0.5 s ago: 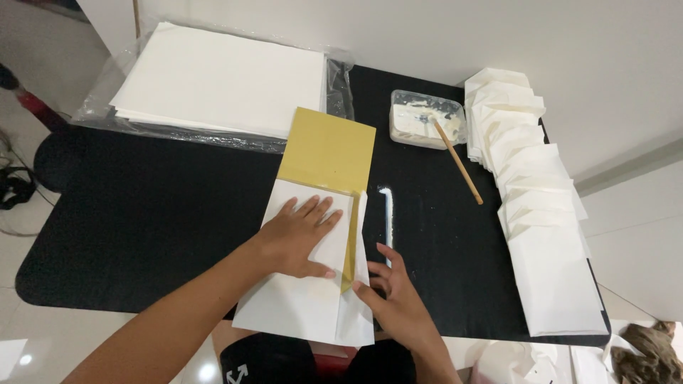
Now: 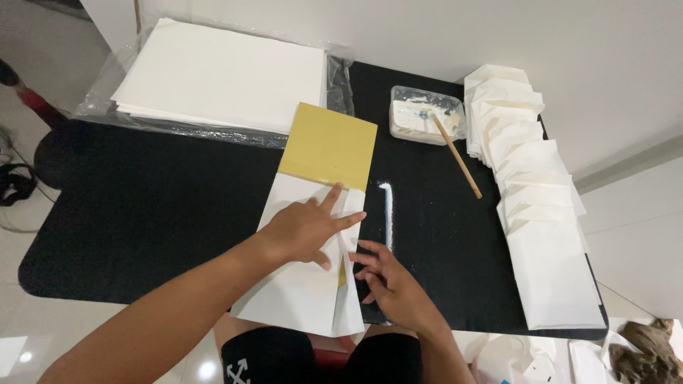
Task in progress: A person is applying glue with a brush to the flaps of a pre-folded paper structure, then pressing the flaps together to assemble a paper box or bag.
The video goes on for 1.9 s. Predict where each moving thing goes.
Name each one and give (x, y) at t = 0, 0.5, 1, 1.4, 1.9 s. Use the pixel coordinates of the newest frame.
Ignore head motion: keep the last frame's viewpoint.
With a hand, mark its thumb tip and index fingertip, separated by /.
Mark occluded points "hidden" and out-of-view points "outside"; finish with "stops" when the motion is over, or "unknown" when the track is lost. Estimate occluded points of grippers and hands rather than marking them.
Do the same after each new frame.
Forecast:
folded white paper sheet: (305, 254) (303, 255) (308, 251) (317, 230) (315, 231)
yellow cardboard template: (329, 146) (329, 146) (325, 144) (321, 123) (320, 124)
left hand: (325, 266)/(364, 215) (324, 265)/(352, 231) (316, 277)/(320, 237) (328, 247)/(328, 215) (333, 258)/(338, 231)
right hand: (365, 278)/(358, 242) (345, 293)/(343, 253) (348, 275)/(349, 239) (364, 242)/(357, 219) (372, 240)/(369, 213)

